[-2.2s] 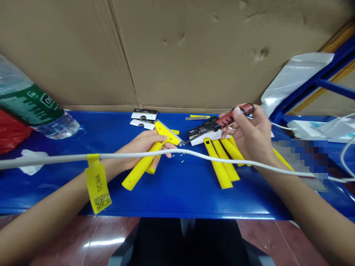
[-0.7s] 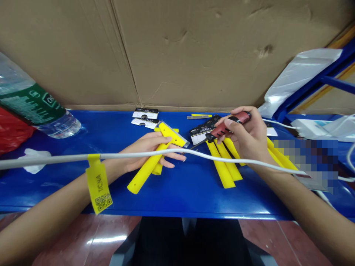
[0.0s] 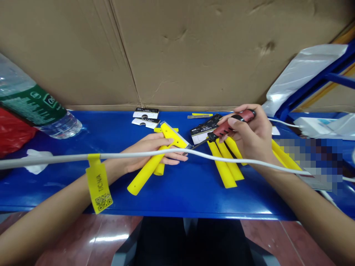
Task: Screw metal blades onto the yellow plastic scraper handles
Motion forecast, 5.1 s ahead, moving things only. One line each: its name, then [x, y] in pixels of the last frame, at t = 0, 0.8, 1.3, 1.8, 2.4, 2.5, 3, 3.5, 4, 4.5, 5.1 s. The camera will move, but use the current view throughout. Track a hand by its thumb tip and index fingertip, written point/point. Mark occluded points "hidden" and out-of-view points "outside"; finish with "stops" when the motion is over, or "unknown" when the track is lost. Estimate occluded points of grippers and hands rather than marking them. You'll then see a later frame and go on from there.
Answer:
right hand: [225, 121]/[237, 113] [231, 119]/[245, 110] [231, 122]/[246, 113] [231, 123]/[245, 113] [227, 126]/[242, 117] [228, 126]/[243, 118] [231, 124]/[246, 114] [229, 128]/[241, 115] [225, 129]/[238, 119] [226, 126]/[241, 117] [223, 130]/[240, 120]

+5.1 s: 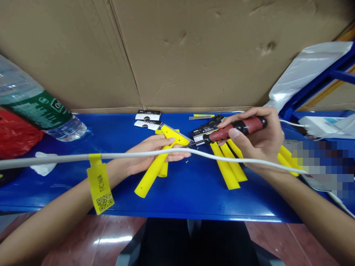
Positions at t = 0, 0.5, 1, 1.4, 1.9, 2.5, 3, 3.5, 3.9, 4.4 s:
red and black screwdriver: [227, 132] [232, 130] [230, 123] stops
left hand: [177, 141]/[184, 141] [177, 140]/[182, 141] [181, 141]/[185, 143] [181, 141]/[182, 147] [184, 145]/[180, 149] [180, 146]/[180, 160] [181, 142]/[182, 154] [181, 143]/[182, 153] [180, 141]/[180, 156] [180, 141]/[180, 156]
right hand: [224, 131]/[241, 121] [230, 127]/[250, 118] [238, 118]/[256, 110] [237, 118]/[252, 111] [234, 123]/[249, 113] [237, 116]/[252, 110] [235, 118]/[248, 112] [232, 121]/[245, 112] [233, 119]/[246, 112] [235, 119]/[248, 111]

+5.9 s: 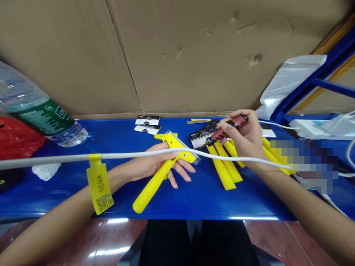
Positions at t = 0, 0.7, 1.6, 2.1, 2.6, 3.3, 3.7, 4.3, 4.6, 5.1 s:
red and black screwdriver: [224, 132] [222, 132] [224, 130] [228, 125] [229, 122] [219, 126] stops
metal scraper blade: [186, 146] [188, 150] [188, 150] [187, 149] [186, 149] [189, 159] stops
small silver screw: hidden hidden hidden [188, 145] [182, 137] [178, 141] [176, 146] stops
left hand: [183, 151]/[189, 160] [187, 155]/[187, 161] [185, 155]/[189, 162] [184, 153]/[185, 159] [183, 153]/[187, 163] [186, 158]/[181, 158] [185, 157]/[180, 155] [185, 155]/[180, 155] [185, 151]/[180, 155] [177, 147]/[179, 155]
right hand: [220, 125]/[231, 118] [218, 126]/[230, 118] [221, 123]/[235, 118] [232, 116]/[247, 111] [237, 113]/[247, 113] [229, 118]/[236, 117] [225, 120]/[234, 119] stops

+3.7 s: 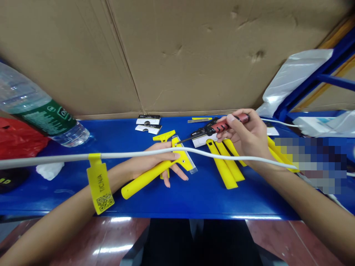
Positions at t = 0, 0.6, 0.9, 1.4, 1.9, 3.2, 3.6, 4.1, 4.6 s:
yellow plastic scraper handle: [158, 170] [158, 170] [158, 170] [158, 170] [159, 169] [153, 161] [156, 156] [190, 147] [180, 149]
red and black screwdriver: [219, 126] [219, 126] [218, 126] [219, 126] [219, 125] [222, 122] [225, 119] [233, 116] [228, 118]
metal scraper blade: [189, 157] [189, 157] [189, 157] [189, 157] [189, 157] [179, 141] [180, 131] [190, 142] [201, 154]
small silver screw: [176, 145] [176, 144] [176, 143] [176, 143] [176, 142] [181, 132] [184, 126] [196, 121] [187, 121]
left hand: [185, 156]/[181, 154] [186, 154]/[180, 154] [185, 151]/[181, 154] [178, 146]/[179, 155] [176, 146]/[180, 158] [176, 141]/[177, 143] [180, 140]/[179, 139] [186, 151]/[195, 145] unknown
right hand: [226, 118]/[235, 117] [225, 118]/[235, 116] [224, 118]/[234, 116] [224, 119]/[235, 117] [226, 117]/[235, 116] [230, 113]/[237, 115] [234, 109]/[240, 114] [243, 104]/[248, 111] [237, 108]/[242, 113]

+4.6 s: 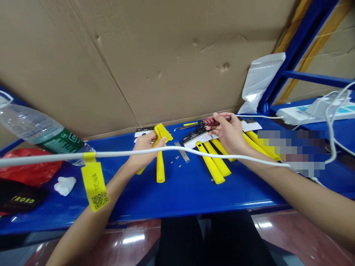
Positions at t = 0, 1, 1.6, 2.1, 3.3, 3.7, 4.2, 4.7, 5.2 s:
yellow plastic scraper handle: [173, 154] [156, 160] [157, 164] [159, 167] [160, 168] [160, 168] [161, 168] [160, 169] [161, 166]
red and black screwdriver: [209, 121] [208, 126] [205, 122] hidden [192, 128] [191, 127] [190, 129] [191, 128] [190, 131]
metal scraper blade: [183, 152] [183, 152] [183, 152] hidden [175, 136] [175, 136] [174, 137] [174, 137] [174, 141]
right hand: [211, 113]/[220, 116] [207, 121]/[218, 114] [188, 124]/[196, 122] unknown

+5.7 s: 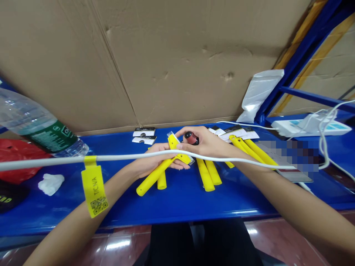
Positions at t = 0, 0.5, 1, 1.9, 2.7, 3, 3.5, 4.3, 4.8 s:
yellow plastic scraper handle: [162, 168] [164, 168] [158, 157] [154, 154] [156, 161] [157, 165] [158, 165] [157, 165] [156, 159]
red and black screwdriver: [192, 139] [194, 138] [208, 120] hidden [191, 136] [187, 142] [187, 142] [181, 134] [174, 128]
metal scraper blade: [182, 146] [181, 145] [168, 129] [162, 127] [170, 134] [169, 133] [170, 134] [167, 133] [161, 128]
left hand: [182, 152]/[185, 152] [182, 155]/[184, 153] [170, 136]/[171, 137] [164, 133]/[163, 134] [172, 140]/[171, 139] [175, 142]/[175, 142] [176, 144]/[176, 143] [173, 143]/[174, 141] [167, 137]/[165, 136]
right hand: [174, 147]/[175, 141] [174, 151]/[181, 144] [183, 127]/[192, 127] [182, 160]/[181, 161] [179, 140]/[182, 141] [177, 145]/[180, 148] [177, 146]/[180, 149] [175, 145]/[179, 142] [169, 137]/[171, 137]

